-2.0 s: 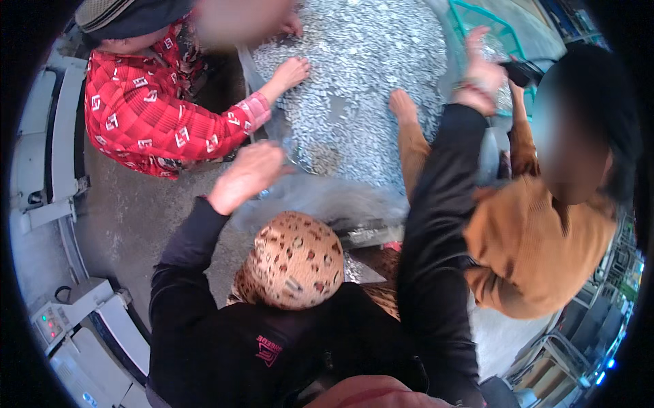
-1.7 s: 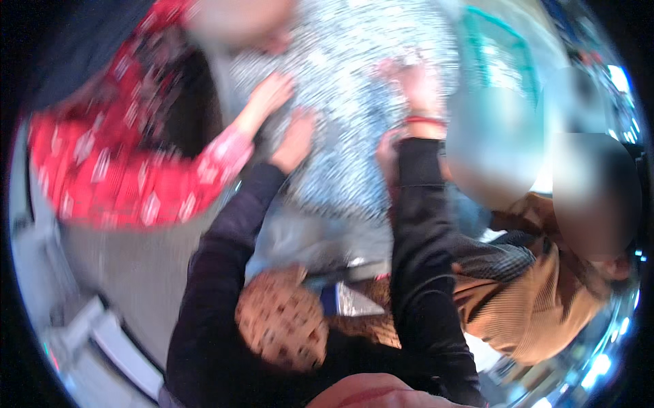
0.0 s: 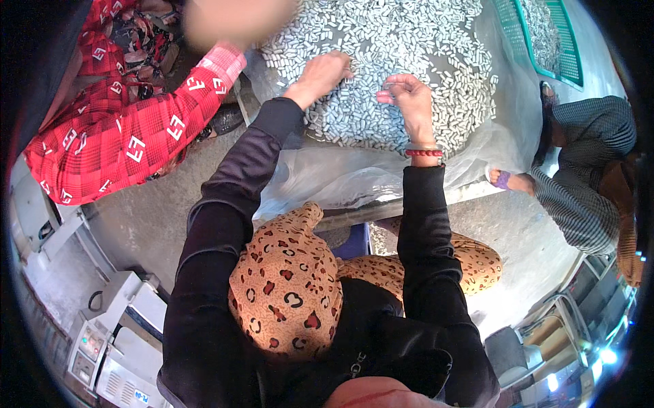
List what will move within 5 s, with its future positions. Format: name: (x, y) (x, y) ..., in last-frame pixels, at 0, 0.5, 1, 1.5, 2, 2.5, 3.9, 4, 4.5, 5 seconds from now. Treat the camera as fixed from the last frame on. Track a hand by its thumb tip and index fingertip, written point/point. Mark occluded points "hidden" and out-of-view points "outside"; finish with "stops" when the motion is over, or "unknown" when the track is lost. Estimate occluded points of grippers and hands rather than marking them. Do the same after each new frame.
handful of small metal buckles: hidden hidden hidden (416, 103) (416, 104) (416, 105) (456, 55) (520, 18) hidden hidden
left hand: (351, 72)/(344, 65) (353, 103)/(355, 96) (347, 83)/(349, 73) (350, 54)/(364, 45) (356, 71)/(354, 64) (357, 39)/(362, 50) (321, 55)/(326, 49) (303, 62)/(309, 57) (317, 63)/(324, 49) (328, 86)/(317, 82)
right hand: (391, 84)/(389, 79) (393, 89)/(393, 84) (379, 88)/(384, 84) (422, 95)/(414, 88) (381, 90)/(383, 90) (421, 87)/(413, 85) (477, 45)/(465, 29) (536, 36)/(519, 12) (362, 52)/(358, 41) (363, 86)/(364, 77)

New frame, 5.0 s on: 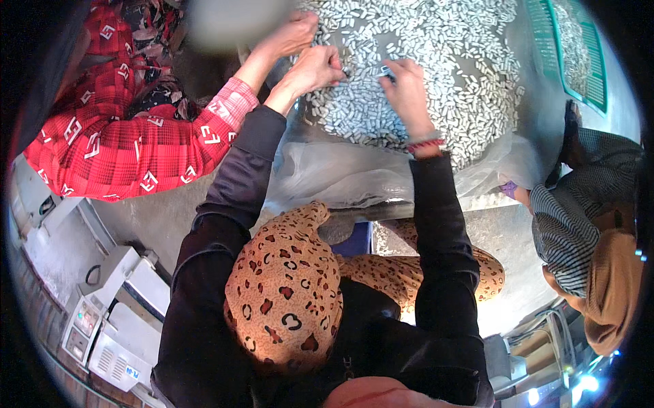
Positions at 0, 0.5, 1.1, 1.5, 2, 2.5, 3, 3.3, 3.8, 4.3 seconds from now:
handful of small metal buckles: hidden hidden (446, 106) hidden hidden hidden hidden hidden (454, 122) hidden
left hand: (345, 78)/(334, 73) (351, 62)/(339, 58) (401, 97)/(397, 83) (353, 55)/(353, 54) (357, 59)/(350, 55) (352, 31)/(357, 34) (381, 43)/(369, 37) (373, 62)/(361, 66) (386, 71)/(387, 69) (366, 74)/(357, 70)
right hand: (383, 81)/(385, 72) (388, 90)/(386, 77) (447, 97)/(445, 93) (393, 70)/(396, 71) (395, 82)/(397, 75) (381, 84)/(388, 78) (405, 78)/(420, 83) (413, 93)/(425, 100) (468, 105)/(461, 121) (386, 42)/(387, 32)

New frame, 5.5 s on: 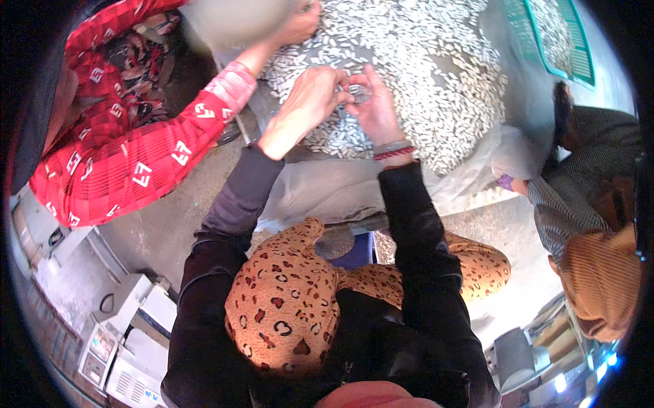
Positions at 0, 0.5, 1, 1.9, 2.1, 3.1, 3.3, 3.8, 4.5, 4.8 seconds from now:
handful of small metal buckles: (359, 94) (424, 116) hidden hidden hidden hidden hidden hidden hidden hidden
left hand: (355, 92)/(347, 94) (386, 33)/(381, 22) (332, 38)/(334, 42) (347, 100)/(347, 95) (350, 102)/(348, 97) (341, 33)/(353, 26) (351, 55)/(355, 52) (357, 83)/(359, 76) (361, 69)/(365, 59) (365, 68)/(369, 60)
right hand: (373, 69)/(359, 79) (433, 87)/(420, 93) (415, 22)/(427, 23) (441, 83)/(430, 70) (458, 83)/(448, 65) (553, 44)/(539, 33) (434, 11)/outside (377, 81)/(377, 64) (405, 91)/(404, 76) (403, 90)/(408, 75)

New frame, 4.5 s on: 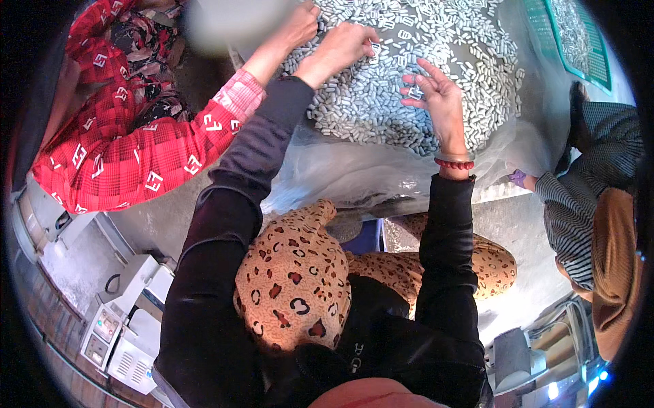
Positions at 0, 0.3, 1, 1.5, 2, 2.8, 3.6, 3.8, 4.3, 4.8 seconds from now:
handful of small metal buckles: hidden hidden (438, 85) (430, 95) (453, 99) hidden hidden hidden (435, 79) hidden
left hand: (376, 53)/(379, 42) (380, 52)/(385, 44) (382, 48)/(389, 38) (356, 28)/(372, 34) (380, 57)/(367, 52) (379, 51)/(378, 41) (353, 68)/(353, 62) (348, 49)/(351, 47) (344, 71)/(342, 68) (340, 81)/(338, 77)
right hand: (421, 78)/(420, 62) (419, 77)/(425, 61) (459, 75)/(441, 60) (414, 89)/(422, 89) (463, 74)/(450, 71) (439, 102)/(436, 95) (398, 68)/(404, 65) (397, 75)/(404, 73) (443, 64)/(432, 63) (391, 31)/(395, 28)

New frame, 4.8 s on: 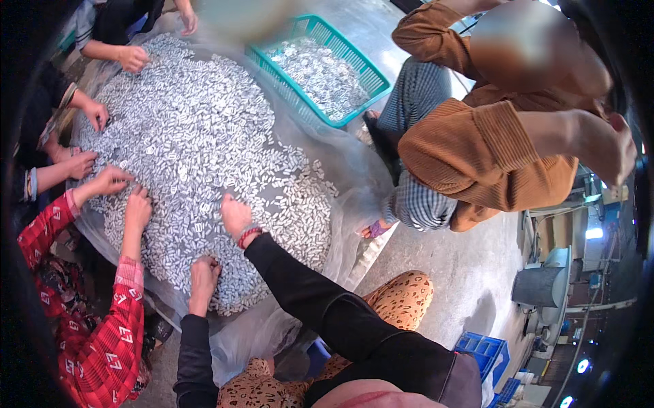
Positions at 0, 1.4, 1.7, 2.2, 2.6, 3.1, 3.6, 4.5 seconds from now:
handful of small metal buckles: hidden hidden (200, 274) (185, 259) (184, 258) (159, 311) (497, 154) (551, 67)
left hand: (216, 269)/(213, 267) (203, 274)/(210, 250) (196, 253)/(203, 248) (182, 240)/(185, 230) (184, 240)/(190, 227) (152, 284)/(158, 267) (534, 109)/(526, 122) (577, 39)/(558, 35)
right hand: (225, 212)/(227, 208) (194, 295)/(176, 280) (226, 312)/(204, 287) (467, 376)/(505, 400) unknown

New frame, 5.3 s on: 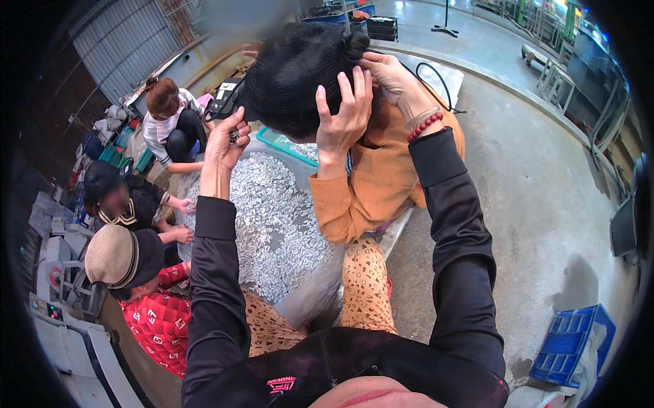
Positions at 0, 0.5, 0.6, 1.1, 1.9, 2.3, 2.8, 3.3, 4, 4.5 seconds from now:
handful of small metal buckles: (234, 136) (268, 167) (263, 166) (281, 173) hidden hidden hidden hidden hidden hidden
left hand: (240, 108)/(238, 118) (261, 139)/(264, 148) (259, 139)/(261, 146) (276, 145)/(278, 156) (267, 112)/(266, 101) (162, 189)/(166, 177) (246, 242)/(252, 244) (273, 240)/(269, 241) (258, 254)/(264, 254) (268, 257)/(269, 260)
right hand: (358, 62)/(353, 61) (361, 74)/(360, 60) (359, 80)/(356, 72) (380, 79)/(381, 70) (291, 72)/(287, 54) (308, 85)/(301, 76) (280, 216)/(278, 206) (290, 226)/(287, 225) (290, 249)/(288, 240) (287, 250)/(286, 247)

